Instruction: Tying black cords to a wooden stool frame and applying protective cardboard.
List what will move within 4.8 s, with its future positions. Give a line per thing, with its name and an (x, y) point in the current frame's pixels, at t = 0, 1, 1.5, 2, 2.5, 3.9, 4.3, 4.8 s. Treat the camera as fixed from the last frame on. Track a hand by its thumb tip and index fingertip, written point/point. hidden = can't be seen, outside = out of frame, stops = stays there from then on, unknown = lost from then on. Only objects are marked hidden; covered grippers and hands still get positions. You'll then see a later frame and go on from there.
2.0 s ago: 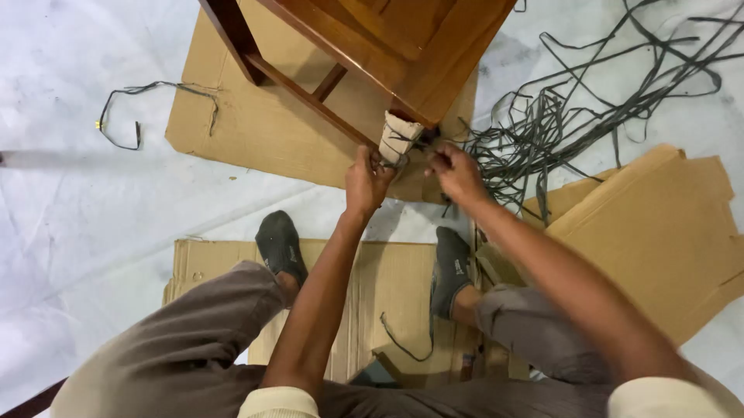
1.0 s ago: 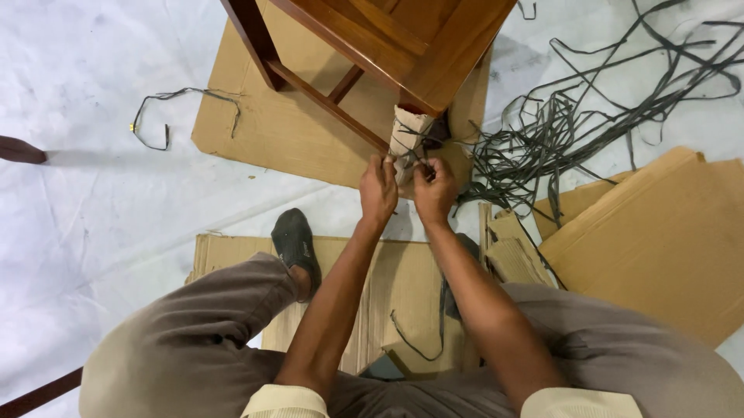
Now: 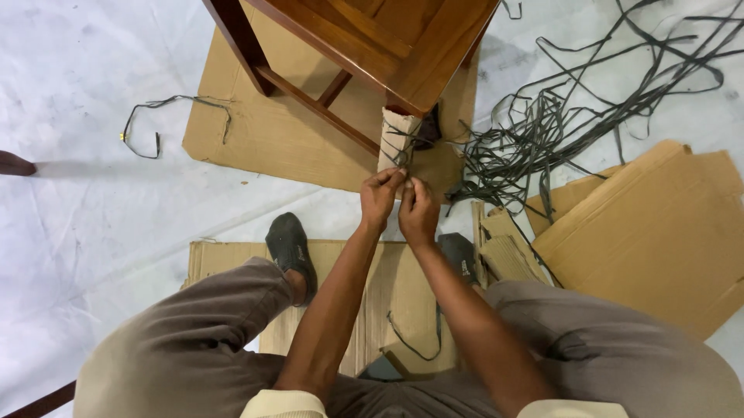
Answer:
left hand: (405, 171)/(405, 170) (404, 176)/(406, 178) (406, 183)/(404, 183) (394, 187)/(396, 182) (390, 190)/(390, 186) (393, 181)/(393, 171) (387, 179)/(383, 180) (390, 182)/(384, 184)
right hand: (409, 184)/(405, 181) (405, 193)/(397, 188) (413, 183)/(416, 182) (402, 172)/(404, 172) (404, 177)/(397, 172) (399, 178)/(394, 174) (411, 174)/(412, 169) (418, 161)/(421, 160)

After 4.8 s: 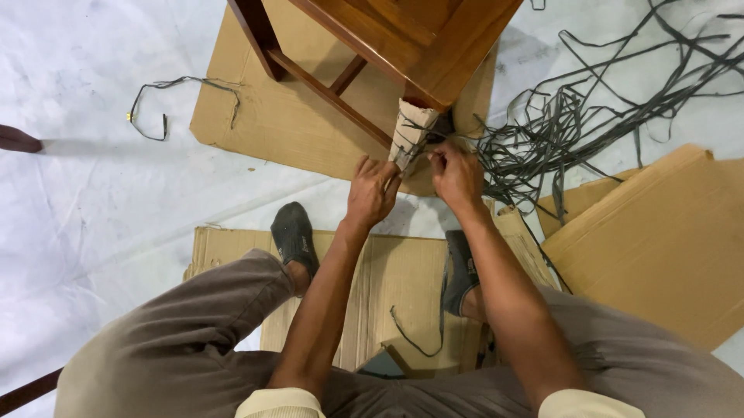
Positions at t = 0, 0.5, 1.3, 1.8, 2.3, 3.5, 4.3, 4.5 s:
left hand: (402, 176)/(396, 178) (397, 172)/(394, 176) (402, 182)/(408, 175) (404, 175)/(407, 171) (414, 161)/(408, 162) (408, 161)/(407, 160) (402, 153)/(403, 153) (402, 152)/(404, 152)
right hand: (432, 156)/(436, 155) (435, 151)/(438, 150) (423, 167)/(425, 162) (414, 171)/(412, 166) (418, 173)/(417, 170) (414, 172)/(412, 165) (423, 173)/(425, 171) (423, 176)/(423, 173)

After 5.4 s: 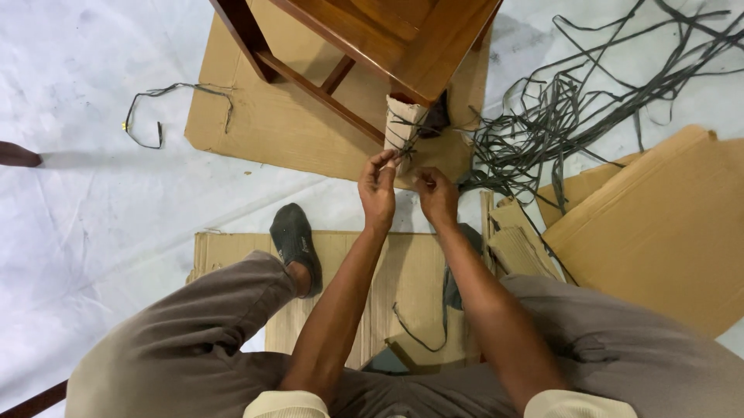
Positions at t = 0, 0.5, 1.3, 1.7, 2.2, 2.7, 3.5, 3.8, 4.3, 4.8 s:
short black cord: hidden hidden (469, 187) (435, 191) (402, 198) (450, 211) (408, 143) (407, 155) (403, 173) (403, 180)
left hand: (391, 163)/(389, 150) (407, 200)/(405, 195) (420, 238)/(418, 223) (415, 232)/(415, 221) (404, 202)/(405, 205) (353, 158)/(355, 164) (378, 136)/(385, 125) (383, 152)/(383, 154) (387, 171)/(388, 173) (398, 180)/(395, 179)
right hand: (414, 179)/(417, 175) (440, 191)/(441, 185) (474, 186)/(476, 177) (438, 195)/(433, 178) (407, 212)/(409, 206) (459, 178)/(458, 178) (413, 116)/(413, 118) (424, 143)/(427, 150) (427, 169)/(429, 173) (408, 188)/(407, 187)

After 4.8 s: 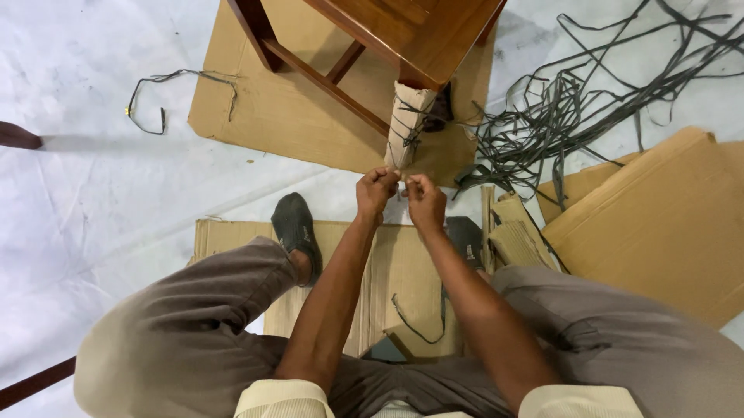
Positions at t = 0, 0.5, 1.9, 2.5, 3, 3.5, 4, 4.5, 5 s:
short black cord: (402, 173) (400, 167) (396, 164) (397, 159) (398, 158) (397, 162) (401, 161) (403, 154) (404, 151)
left hand: (398, 172)/(395, 172) (402, 172)/(402, 172) (395, 182)/(393, 179) (388, 155)/(396, 156) (398, 166)/(396, 162) (397, 171)/(395, 167) (388, 167)/(385, 169) (384, 162)/(381, 167) (382, 165)/(393, 155)
right hand: (408, 181)/(407, 180) (397, 188)/(394, 192) (403, 172)/(397, 163) (400, 166)/(397, 165) (402, 166)/(400, 162) (405, 172)/(398, 167) (417, 161)/(419, 158) (422, 153)/(427, 153) (420, 156)/(421, 152)

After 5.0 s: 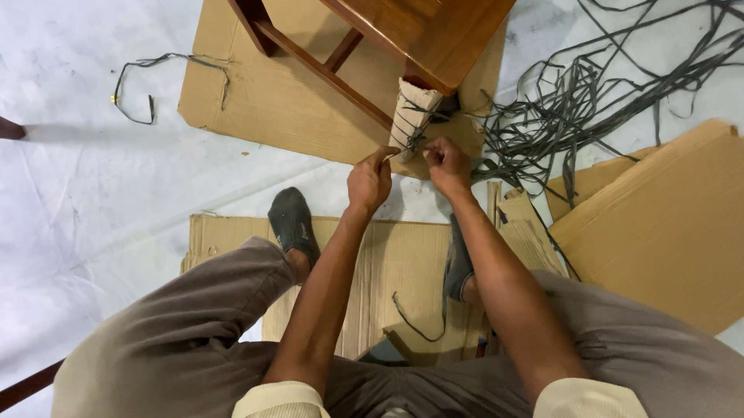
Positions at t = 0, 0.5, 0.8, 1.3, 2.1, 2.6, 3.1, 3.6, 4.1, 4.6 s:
short black cord: (409, 149) (412, 146) (413, 151) (409, 156) (406, 159) (406, 157) (406, 158) (406, 158) (404, 158) (400, 162)
left hand: (386, 165)/(397, 154) (389, 166)/(404, 157) (385, 168)/(401, 157) (390, 177)/(399, 172) (403, 170)/(402, 168) (401, 160)/(402, 162) (399, 163)/(399, 163) (399, 165)/(401, 162) (399, 164)/(400, 163) (392, 171)/(390, 163)
right hand: (425, 154)/(427, 149) (428, 155)/(427, 150) (430, 153)/(430, 150) (412, 164)/(412, 157) (413, 169)/(407, 164) (407, 166)/(408, 166) (408, 168)/(413, 166) (407, 167)/(409, 163) (405, 169)/(404, 163) (402, 173)/(400, 167)

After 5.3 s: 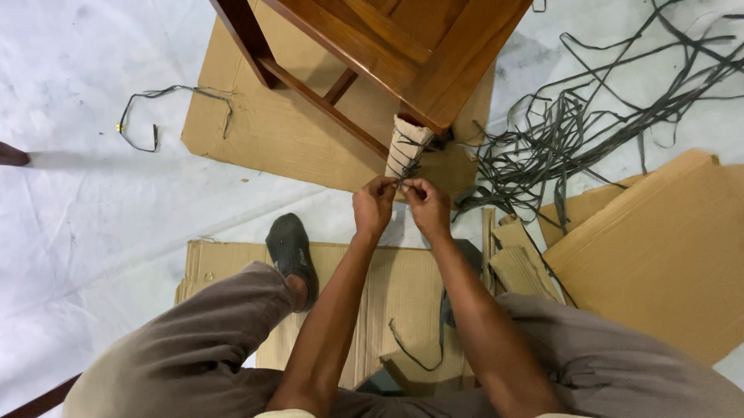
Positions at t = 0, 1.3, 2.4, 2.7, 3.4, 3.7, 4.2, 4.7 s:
short black cord: hidden hidden (457, 194) (457, 197) (406, 197) (407, 202) (429, 230) (454, 129)
left hand: (393, 189)/(396, 182) (401, 204)/(399, 194) (423, 243)/(424, 234) (421, 246)/(422, 236) (395, 208)/(402, 209) (396, 217)/(399, 220) (412, 231)/(413, 233) (345, 158)/(340, 150)
right hand: (404, 189)/(404, 185) (450, 183)/(451, 177) (462, 203)/(460, 187) (469, 201)/(468, 190) (392, 238)/(393, 243) (405, 217)/(400, 223) (440, 193)/(442, 198) (488, 125)/(490, 123)

